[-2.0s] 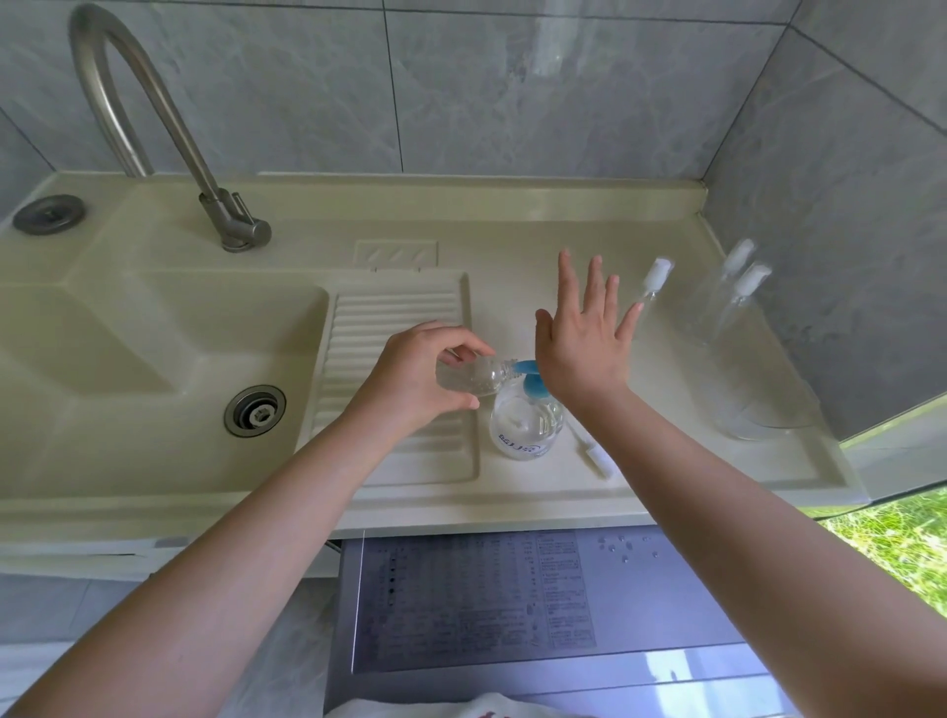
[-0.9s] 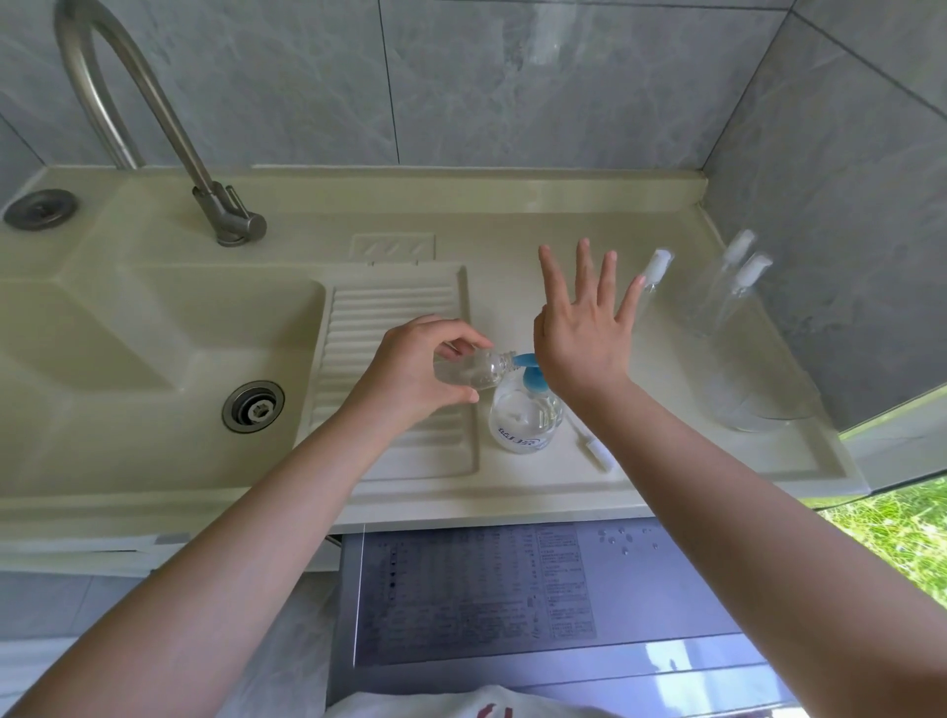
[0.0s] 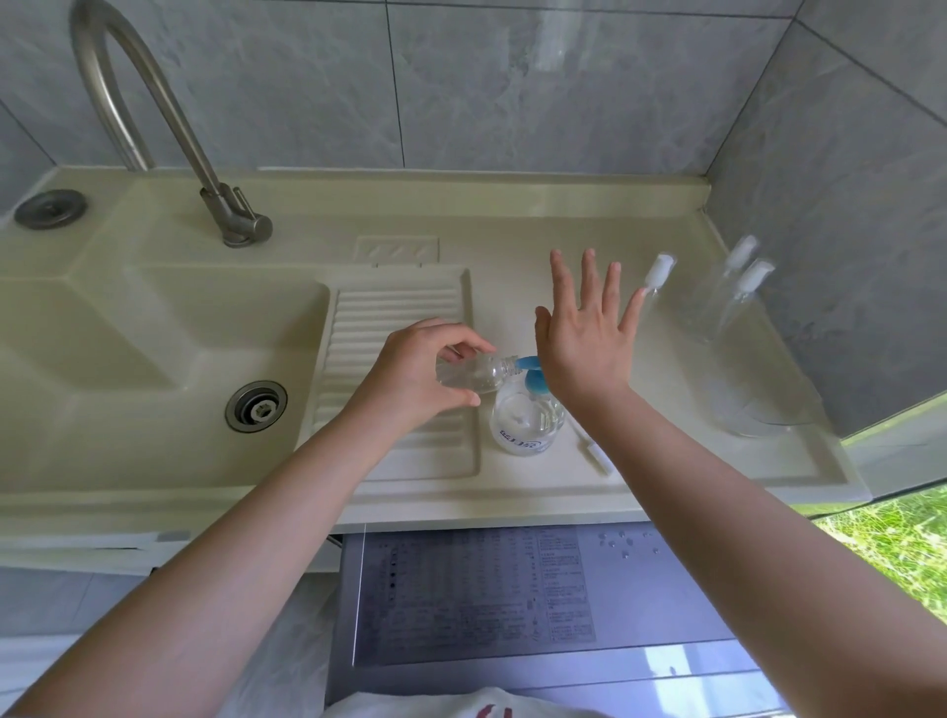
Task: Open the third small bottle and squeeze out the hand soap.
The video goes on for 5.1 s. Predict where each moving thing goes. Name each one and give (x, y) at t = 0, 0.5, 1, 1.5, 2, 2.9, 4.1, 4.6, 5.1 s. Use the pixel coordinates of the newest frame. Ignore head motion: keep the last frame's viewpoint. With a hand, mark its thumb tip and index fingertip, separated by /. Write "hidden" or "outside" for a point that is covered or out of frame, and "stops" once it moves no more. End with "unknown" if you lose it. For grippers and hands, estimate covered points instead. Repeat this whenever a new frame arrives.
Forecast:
right hand: (545, 306)/(562, 250) (540, 309)/(560, 250) (547, 306)/(564, 246) (545, 301)/(562, 237) (547, 305)/(563, 245) (553, 306)/(559, 243) (559, 293)/(563, 219) (554, 286)/(555, 210) (556, 297)/(546, 220)

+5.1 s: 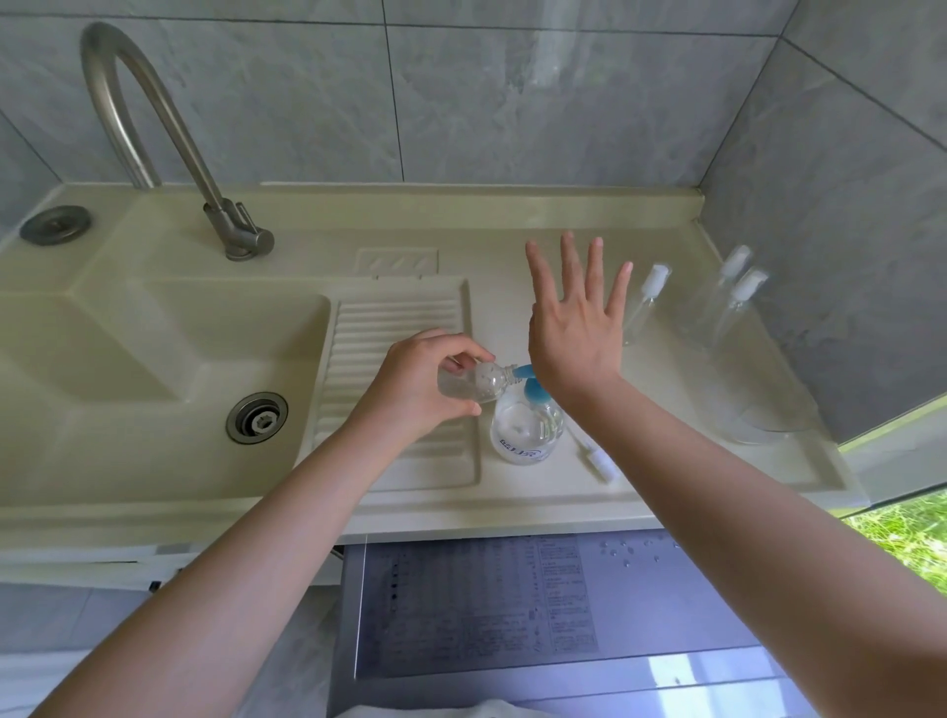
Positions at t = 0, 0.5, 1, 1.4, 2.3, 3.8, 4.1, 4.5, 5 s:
right hand: (553, 307)/(543, 234) (553, 316)/(542, 243) (551, 322)/(538, 242) (549, 312)/(538, 238) (527, 309)/(540, 253) (534, 291)/(547, 230) (534, 306)/(550, 245) (544, 316)/(566, 260) (543, 315)/(562, 263)

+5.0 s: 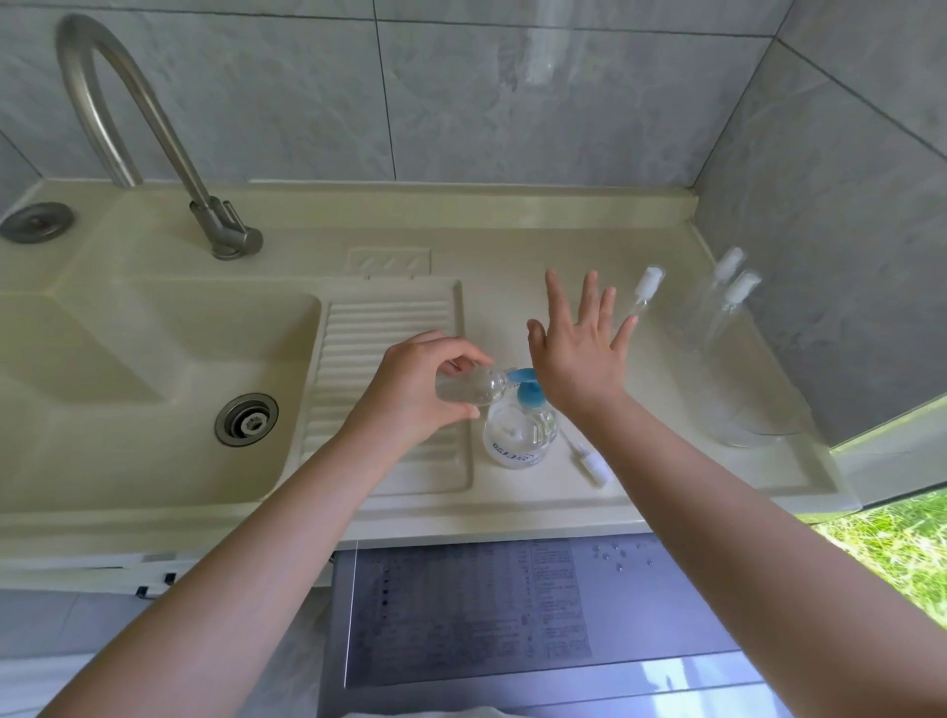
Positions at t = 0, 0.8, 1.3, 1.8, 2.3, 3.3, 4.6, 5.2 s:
right hand: (536, 318)/(556, 265) (526, 316)/(561, 274) (526, 319)/(556, 277) (533, 329)/(548, 285) (531, 335)/(544, 292) (520, 320)/(549, 281) (513, 315)/(544, 269) (511, 310)/(545, 264)

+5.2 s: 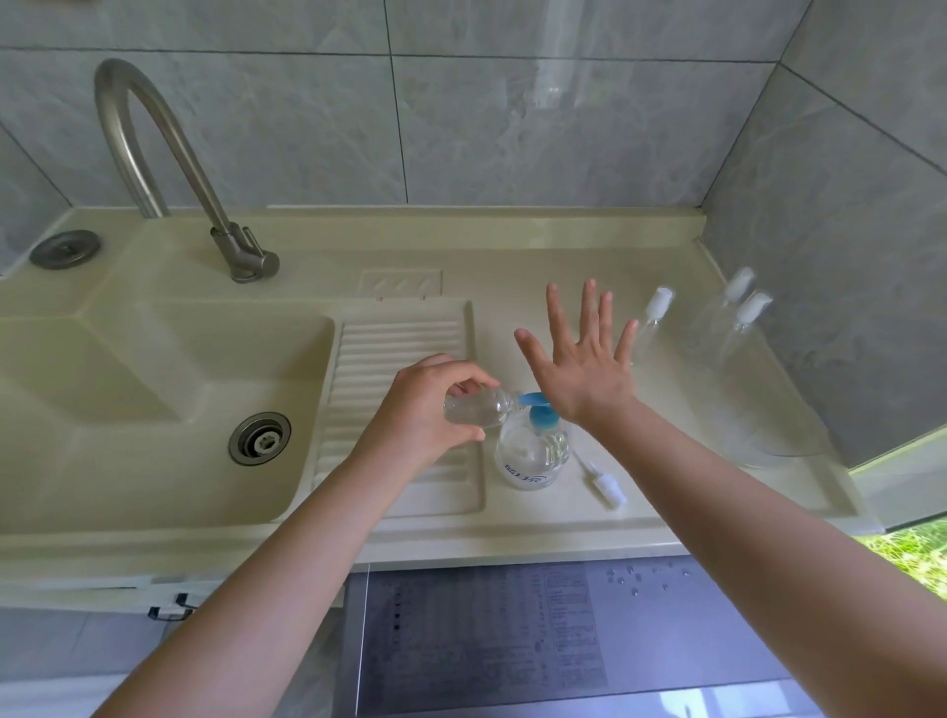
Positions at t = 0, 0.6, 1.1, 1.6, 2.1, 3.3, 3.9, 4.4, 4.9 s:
right hand: (522, 333)/(555, 287) (553, 322)/(572, 290) (550, 337)/(564, 302) (544, 333)/(557, 292) (539, 336)/(559, 295) (539, 319)/(568, 275) (536, 340)/(561, 299) stops

